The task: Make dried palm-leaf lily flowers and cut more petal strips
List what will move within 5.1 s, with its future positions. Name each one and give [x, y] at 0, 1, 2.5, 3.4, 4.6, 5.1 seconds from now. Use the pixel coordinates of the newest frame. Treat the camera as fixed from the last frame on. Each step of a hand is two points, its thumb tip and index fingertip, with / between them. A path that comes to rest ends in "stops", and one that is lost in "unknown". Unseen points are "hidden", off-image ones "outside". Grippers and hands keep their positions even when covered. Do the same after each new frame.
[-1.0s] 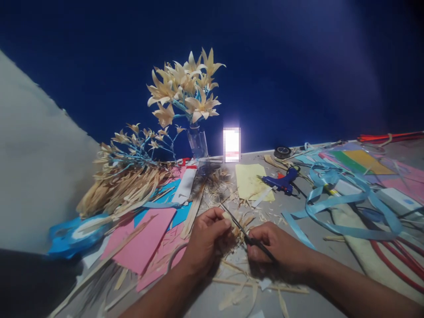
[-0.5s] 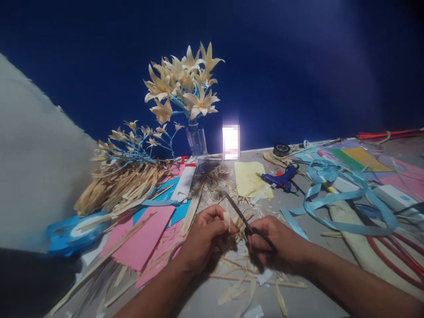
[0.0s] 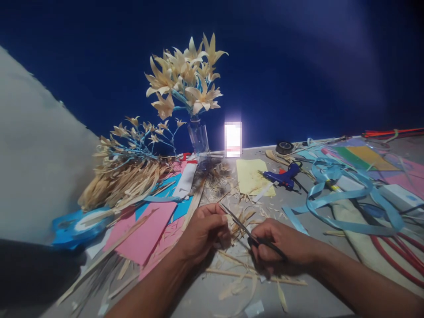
black-handled scissors: [250, 236] [249, 232] [248, 235] [262, 207] [274, 190] [279, 185]
small dried palm-leaf petal piece: [227, 219] [225, 212] [227, 218] [235, 220] [228, 167] hidden
left hand: [229, 220]/[222, 222] [228, 215]/[222, 213] [229, 223]/[226, 225] [237, 220]/[229, 222] [231, 167]/[225, 170] [228, 162]/[224, 162]
right hand: [254, 258]/[263, 265] [247, 254]/[262, 255] [245, 258]/[261, 261] [247, 236]/[249, 226] [260, 205]/[261, 206] [264, 201]/[266, 203]

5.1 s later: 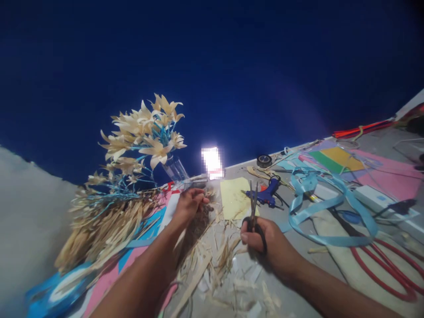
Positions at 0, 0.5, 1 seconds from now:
left hand: [209, 193]/[206, 193] [207, 269]/[210, 280] [222, 292]/[223, 282]
right hand: [238, 241]/[244, 239] [241, 229]/[247, 230] [238, 232]/[245, 229]

